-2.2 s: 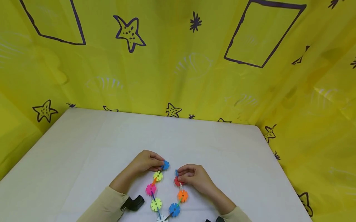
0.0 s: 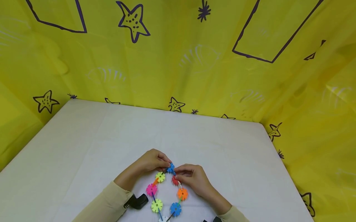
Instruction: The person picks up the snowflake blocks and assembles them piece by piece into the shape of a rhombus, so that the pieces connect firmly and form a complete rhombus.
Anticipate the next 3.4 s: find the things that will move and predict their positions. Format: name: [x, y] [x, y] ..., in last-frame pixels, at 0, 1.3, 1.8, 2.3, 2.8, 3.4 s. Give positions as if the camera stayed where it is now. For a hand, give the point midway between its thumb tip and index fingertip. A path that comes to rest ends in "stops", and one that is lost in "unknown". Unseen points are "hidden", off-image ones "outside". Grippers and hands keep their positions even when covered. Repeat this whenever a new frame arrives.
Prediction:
multicolored snowflake block rhombus: [167, 193] [170, 190] [170, 186] [176, 153] [176, 147] hidden
left hand: [173, 166] [157, 182] [157, 179] [163, 149] [164, 144] unknown
right hand: [176, 175] [186, 176] [189, 184] [192, 151] [191, 145] unknown

